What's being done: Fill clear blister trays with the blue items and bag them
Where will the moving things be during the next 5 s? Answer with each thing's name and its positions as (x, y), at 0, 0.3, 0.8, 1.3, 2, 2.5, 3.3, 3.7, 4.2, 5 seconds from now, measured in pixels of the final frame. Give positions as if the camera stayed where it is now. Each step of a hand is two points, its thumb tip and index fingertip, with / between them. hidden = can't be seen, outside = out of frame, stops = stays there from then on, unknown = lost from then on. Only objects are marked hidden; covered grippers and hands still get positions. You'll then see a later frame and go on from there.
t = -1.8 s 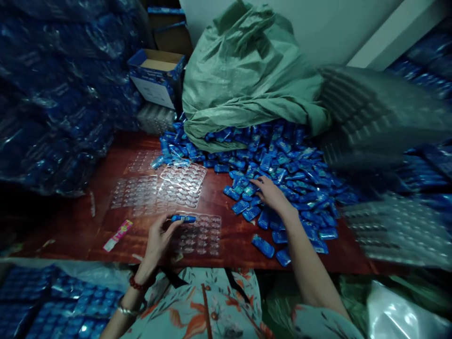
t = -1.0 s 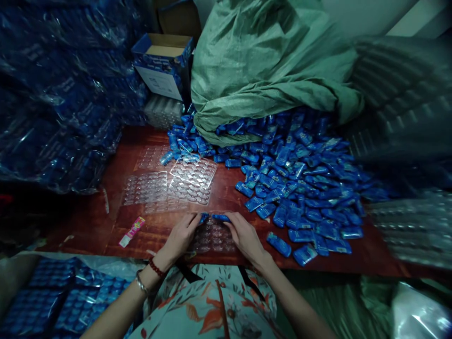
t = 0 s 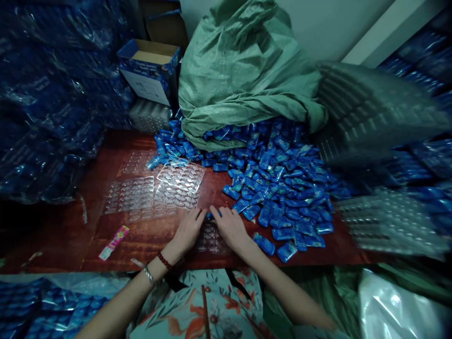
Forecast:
clear blister tray: (208, 234) (219, 220) (215, 219) (210, 216) (211, 219) (211, 221) (211, 220) (210, 218) (210, 218) (214, 220)
small blue packet: (208, 216) (217, 202) (212, 201) (209, 199) stops
small blue packet: (214, 215) (221, 200) stops
small blue packet: hidden hidden (251, 218) (254, 211) (191, 206) (206, 205) stops
small blue packet: hidden hidden hidden (270, 199) (238, 222) (229, 210) (215, 205) (219, 205) stops
small blue packet: hidden hidden hidden hidden hidden hidden hidden (264, 223) (244, 221) (208, 212)
small blue packet: hidden hidden hidden hidden hidden hidden (267, 245) (264, 243) (266, 250) (220, 214)
left hand: (197, 220)/(208, 211) (211, 204)/(218, 202) (215, 209)/(217, 195) (249, 220)/(256, 208) (192, 210)/(193, 204) (200, 209)/(207, 210) (201, 210)/(209, 202) (255, 232)/(267, 227) (233, 228)/(253, 219) (205, 222)/(215, 213)
right hand: (217, 217)/(211, 208) (251, 212)/(237, 203) (251, 207)/(242, 201) (269, 199)/(266, 191) (242, 224)/(235, 215) (233, 213)/(229, 205) (225, 214)/(220, 199) (263, 251)/(263, 238) (267, 255)/(262, 242) (221, 216)/(215, 215)

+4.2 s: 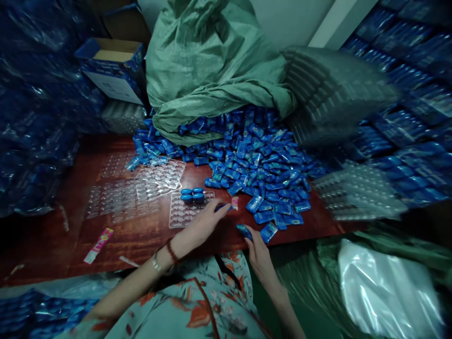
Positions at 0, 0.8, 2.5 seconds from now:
clear blister tray: (191, 209) (194, 210) (209, 217)
small blue packet: (221, 207) (188, 204) (201, 211)
small blue packet: (244, 232) (199, 204) (209, 210)
left hand: (212, 215)/(230, 205) (186, 214)/(195, 204) (208, 264)/(219, 249)
right hand: (247, 237)/(243, 226) (200, 206)/(196, 206) unknown

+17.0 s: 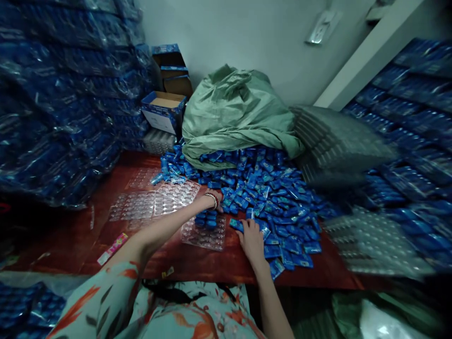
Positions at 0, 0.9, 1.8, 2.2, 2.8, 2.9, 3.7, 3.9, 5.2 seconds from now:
clear blister tray: (204, 231) (204, 231) (215, 230) stops
small blue packet: (220, 201) (194, 226) (211, 228) stops
small blue packet: (237, 225) (213, 225) (219, 231) stops
left hand: (222, 210)/(219, 201) (191, 233)/(194, 229) (208, 236)/(215, 233) (201, 207)/(205, 196) (187, 196)/(190, 187) (183, 197)/(185, 187) (194, 162)/(191, 158) (202, 174)/(200, 169) (197, 217)/(193, 212)
right hand: (239, 229)/(240, 221) (224, 235)/(215, 227) (224, 240)/(218, 232) (238, 221)/(238, 211) (212, 197)/(211, 180) (206, 197)/(203, 181) (218, 196)/(219, 183) (211, 194)/(210, 180) (227, 217)/(223, 219)

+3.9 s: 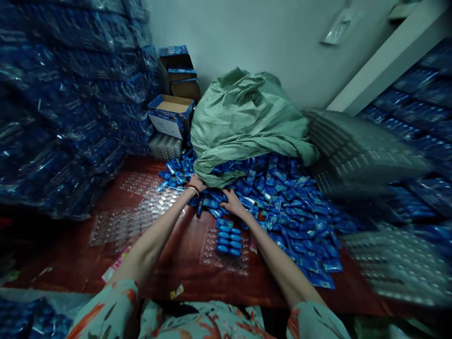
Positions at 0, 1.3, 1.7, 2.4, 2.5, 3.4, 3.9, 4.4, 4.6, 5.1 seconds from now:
small blue packet: hidden hidden (192, 233) (198, 259) (203, 266) (217, 259) (221, 255) stops
small blue packet: hidden (211, 219) (210, 224) (248, 280) (242, 279) (231, 266) (232, 259) stops
small blue packet: hidden hidden hidden (214, 217) (214, 217) (214, 217) (214, 217) (215, 214) (210, 212) (217, 268)
small blue packet: hidden hidden hidden hidden hidden hidden hidden (260, 230) (266, 239) (236, 272)
left hand: (210, 182)/(207, 177) (206, 230)/(202, 224) (208, 227)/(202, 223) (196, 262)/(191, 253) (199, 270)/(197, 263) (212, 273)/(221, 265) (221, 267)/(227, 262) (218, 215)/(219, 208) (210, 218)/(210, 213) (207, 279)/(216, 274)
right hand: (220, 204)/(218, 188) (238, 231)/(234, 232) (205, 219)/(200, 207) (257, 290)/(256, 281) (255, 295)/(251, 284) (251, 281)/(233, 268) (235, 271)/(225, 259) (254, 228)/(256, 225) (265, 245)/(261, 237) (248, 283)/(236, 271)

